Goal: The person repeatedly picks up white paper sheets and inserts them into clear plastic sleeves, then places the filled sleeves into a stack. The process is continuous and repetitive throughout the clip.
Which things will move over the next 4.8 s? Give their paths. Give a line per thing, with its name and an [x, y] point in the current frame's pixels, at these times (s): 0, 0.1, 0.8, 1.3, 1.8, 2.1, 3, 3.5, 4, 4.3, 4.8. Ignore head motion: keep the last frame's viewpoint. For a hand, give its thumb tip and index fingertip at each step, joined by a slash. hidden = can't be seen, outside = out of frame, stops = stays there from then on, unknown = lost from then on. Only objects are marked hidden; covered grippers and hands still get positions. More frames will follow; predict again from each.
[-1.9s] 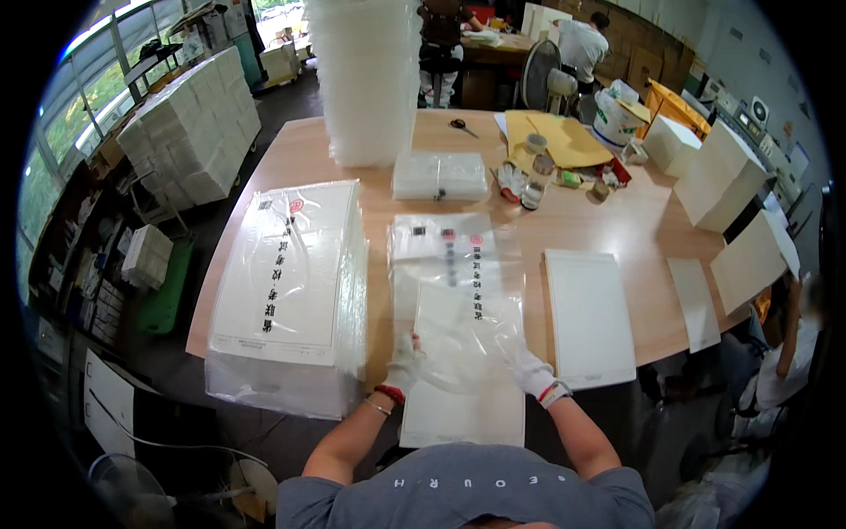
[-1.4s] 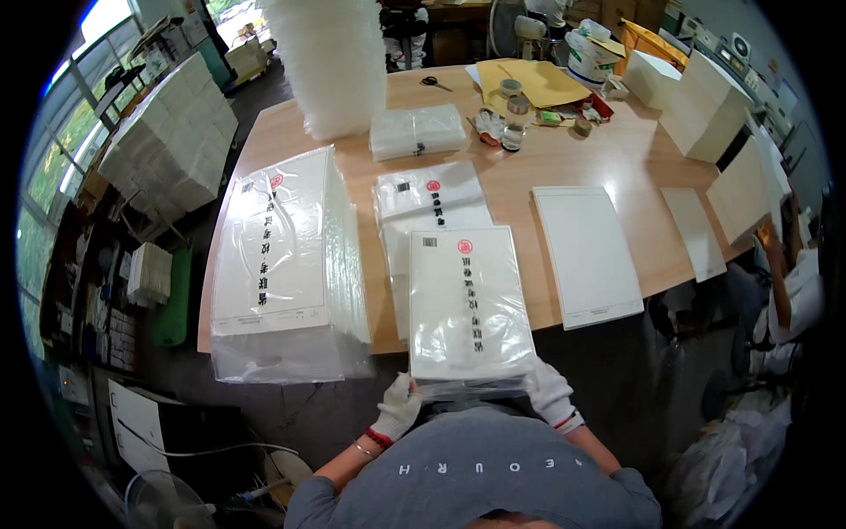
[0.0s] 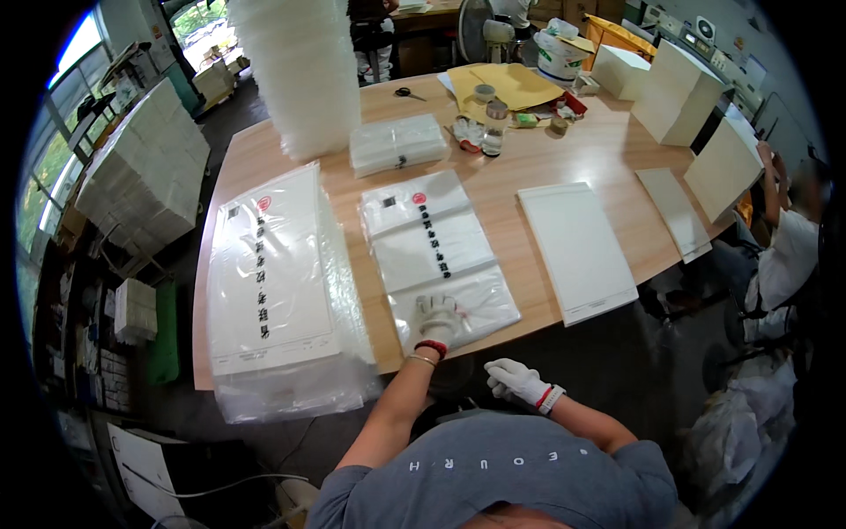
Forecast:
clear printed plastic sleeve: [436, 258] [437, 258] [442, 248] [450, 257] [445, 262] [445, 262] [476, 252] [458, 243] [480, 328] [472, 322] [336, 264]
white paper sheet: [578, 250] [578, 250] [578, 250] [583, 249] [557, 317] [550, 313] [509, 313] [477, 319] [481, 328] [472, 311] [334, 249]
left hand: [459, 314]/[450, 309] [458, 303]/[449, 300] [452, 240]/[450, 230] [452, 273]/[448, 250] [524, 344]/[524, 336] [528, 384]/[521, 342] [533, 296]/[539, 280] [424, 294]/[416, 279] [445, 424]/[445, 413] [428, 413]/[429, 411] [288, 421]/[295, 415]
right hand: [488, 371]/[483, 372] [492, 361]/[488, 364] [448, 289]/[448, 275] [560, 321]/[570, 296] [554, 358]/[552, 350] [549, 338]/[543, 330] [517, 317]/[534, 303] [516, 275]/[522, 252] [530, 382]/[530, 359] [545, 400]/[539, 387] [438, 336]/[417, 328]

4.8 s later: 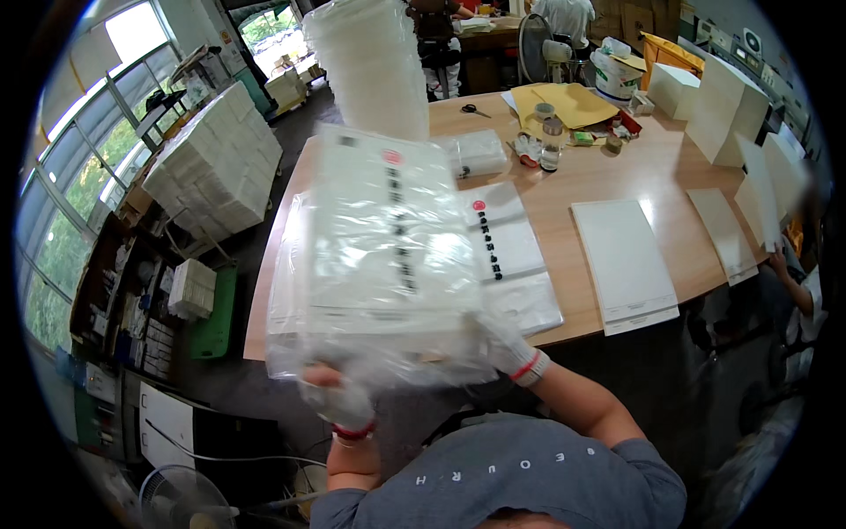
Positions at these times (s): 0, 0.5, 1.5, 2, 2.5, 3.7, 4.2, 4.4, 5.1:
clear printed plastic sleeve: [394, 251] [332, 253] stops
white paper sheet: [394, 238] [332, 250] stops
clear printed plastic sleeve: [502, 262] [502, 262] [487, 251] [497, 251] [496, 260] [481, 254] [501, 242] [504, 244] [516, 335]
white paper sheet: [623, 262] [623, 262] [623, 262] [623, 262] [625, 260] [544, 303] [524, 320] [515, 324] [517, 331]
left hand: [328, 372]/[335, 370] [391, 387]/[394, 382] [488, 255]/[486, 251] [502, 260]/[492, 236] [575, 333]/[580, 328] [510, 235]/[516, 235] [510, 298]/[513, 281] [469, 290]/[459, 273] [476, 413]/[477, 403]
right hand: [478, 322]/[460, 314] [467, 365]/[461, 366] [514, 296]/[516, 281] [575, 322]/[577, 302] [620, 298]/[621, 297] [570, 349]/[574, 333] [551, 267]/[563, 256] [558, 277]/[564, 257] [566, 391]/[576, 365]

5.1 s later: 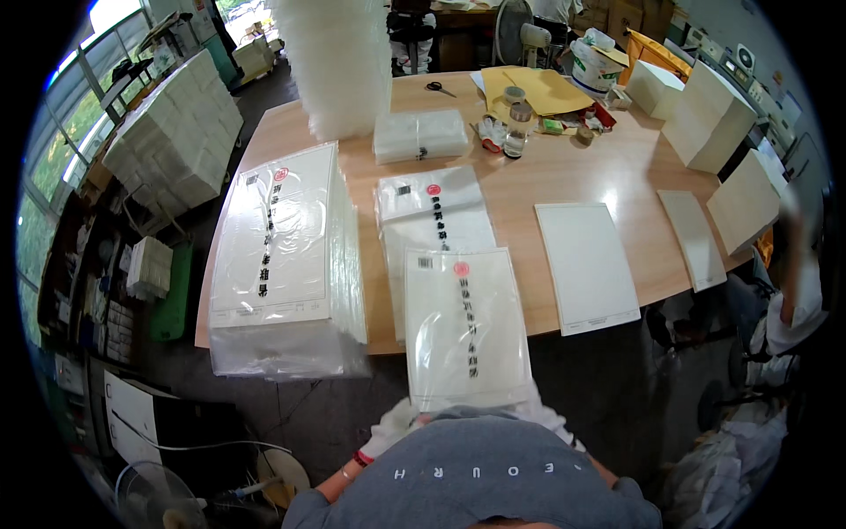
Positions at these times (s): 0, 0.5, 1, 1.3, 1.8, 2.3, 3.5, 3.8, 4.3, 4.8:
clear printed plastic sleeve: [465, 331] [462, 320] [259, 260] [272, 241] stops
white paper sheet: [465, 328] [462, 310] [259, 246] [272, 239] stops
clear printed plastic sleeve: [431, 225] [431, 225] [431, 225] [431, 225] [441, 246] [439, 238] [440, 253] [440, 253] [439, 256] [498, 249]
white paper sheet: [587, 264] [587, 264] [587, 264] [587, 264] [587, 264] [587, 264] [546, 323] [549, 295] [548, 305] [520, 311]
left hand: [424, 410]/[425, 400] [434, 391]/[436, 389] [208, 344]/[215, 343] [317, 377]/[322, 372] [453, 289]/[449, 287] [431, 245]/[430, 244] [514, 353]/[517, 339] [525, 384]/[522, 345] [465, 227]/[482, 236] [548, 320]/[546, 307]
right hand: [517, 391]/[528, 364] [533, 369]/[529, 361] [329, 349]/[323, 349] [388, 372]/[381, 374] [478, 347]/[472, 351] [469, 290]/[473, 272] [572, 350]/[567, 346] [535, 339]/[533, 333] [550, 362]/[549, 356] [527, 330]/[530, 320]

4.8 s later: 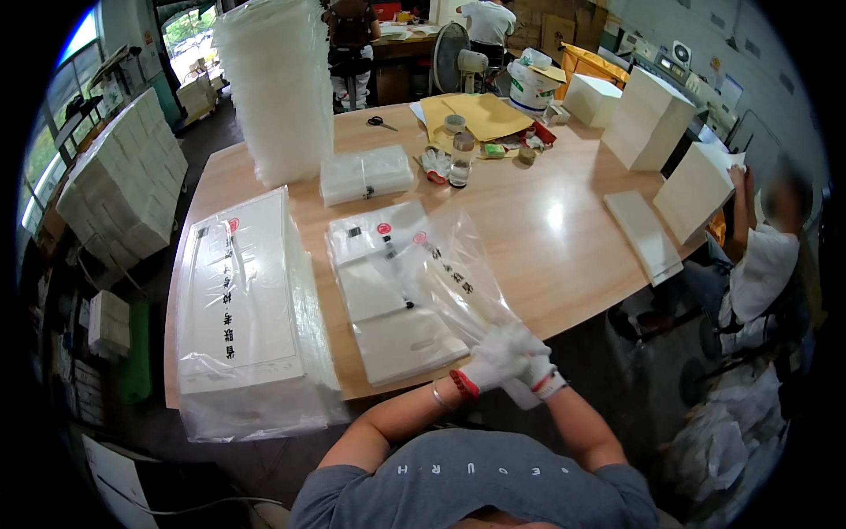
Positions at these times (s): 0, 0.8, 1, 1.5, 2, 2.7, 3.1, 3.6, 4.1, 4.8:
clear printed plastic sleeve: [457, 280] [416, 267] [426, 281] [430, 312] [445, 352] [264, 295] [223, 292] stops
white paper sheet: [486, 337] [448, 338] [445, 352] [443, 360] [445, 346] [262, 272] [223, 289] stops
stack of white paper sheets: [644, 235] [644, 235] [644, 235] [644, 235] [644, 235] [644, 235] [644, 235] [644, 235] [632, 236] [584, 257]
white paper sheet: hidden hidden hidden hidden hidden hidden hidden hidden [630, 239] [580, 262]
left hand: [517, 342]/[513, 330] [423, 320]/[428, 303] [392, 329]/[385, 313] [398, 375]/[381, 364] [408, 430]/[405, 427] [215, 437]/[231, 439] [219, 426]/[220, 420] [435, 373]/[437, 369] [469, 359]/[470, 358] [439, 390]/[439, 385]
right hand: [497, 354]/[498, 344] [476, 288]/[482, 276] [479, 303]/[487, 283] [486, 339]/[494, 313] [511, 397]/[515, 373] [366, 375]/[352, 368] [317, 407]/[314, 414] [598, 265]/[597, 265] [657, 230]/[664, 228] [610, 246]/[614, 251]

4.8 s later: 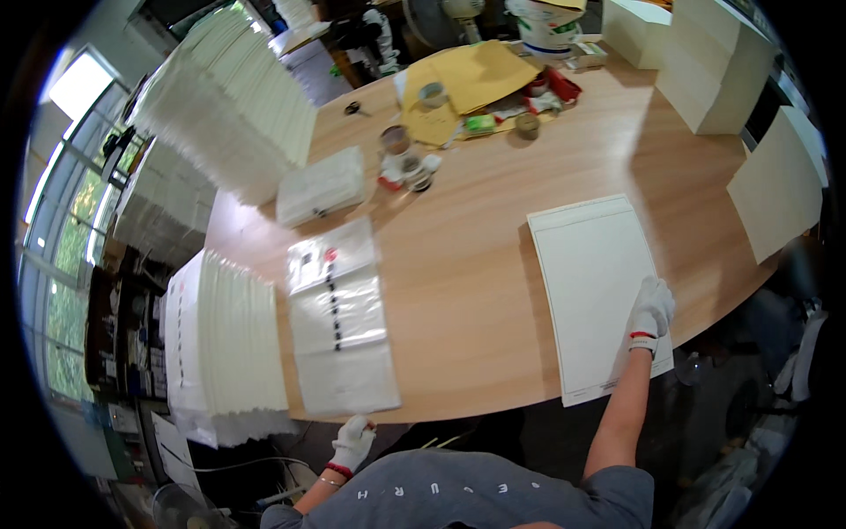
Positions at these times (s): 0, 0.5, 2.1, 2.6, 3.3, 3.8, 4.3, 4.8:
stack of white paper sheets: [598, 296] [510, 334] [494, 350] stops
clear printed plastic sleeve: [341, 317] [341, 317] [341, 317] [341, 317] [350, 325] [369, 296] [365, 401] [344, 401]
white paper sheet: [598, 296] [532, 321] [509, 334] [446, 419] [403, 393] [390, 366] [360, 403] [341, 394]
left hand: [369, 428]/[370, 424] [352, 394]/[350, 388] [366, 439]/[369, 432] [391, 452]/[396, 424] [372, 407]/[373, 391] [325, 352]/[322, 341] [328, 459]/[326, 456] [301, 461]/[297, 461]
right hand: [646, 279]/[653, 284] [554, 325]/[576, 312] [484, 421]/[488, 409] [472, 454]/[465, 442] [393, 422]/[408, 413] [409, 348]/[417, 340] [396, 473]/[401, 457] [394, 455]/[394, 446]

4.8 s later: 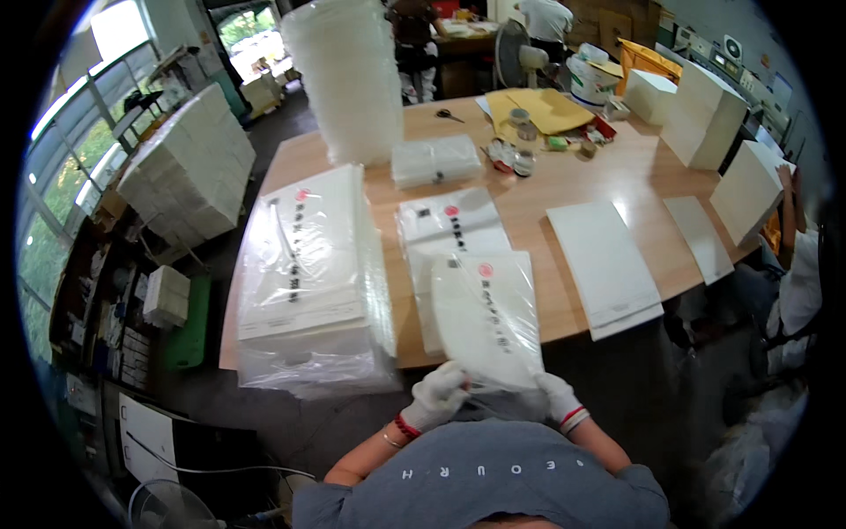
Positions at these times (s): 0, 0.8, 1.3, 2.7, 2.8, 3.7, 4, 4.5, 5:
clear printed plastic sleeve: [486, 328] [306, 254] stops
white paper sheet: [486, 320] [306, 252] stops
clear printed plastic sleeve: [449, 235] [449, 235] [470, 252] [474, 265] [474, 265] [460, 264] [489, 252] [477, 244] [494, 317]
white paper sheet: [603, 264] [603, 264] [603, 264] [604, 262] [605, 267] [557, 309] [526, 324] [495, 326] [494, 324]
left hand: [463, 388]/[462, 387] [394, 395]/[394, 393] [476, 300]/[470, 302] [541, 331]/[545, 317] [550, 329]/[557, 326] [480, 262]/[485, 255] [545, 307]/[545, 290] [440, 292]/[439, 277] [453, 383]/[447, 382]
right hand: [538, 376]/[527, 374] [454, 371]/[448, 370] [507, 349]/[500, 354] [604, 305]/[604, 305] [596, 317]/[597, 317] [563, 360]/[565, 346] [531, 334]/[541, 321] [527, 273]/[533, 259] [548, 376]/[551, 347]

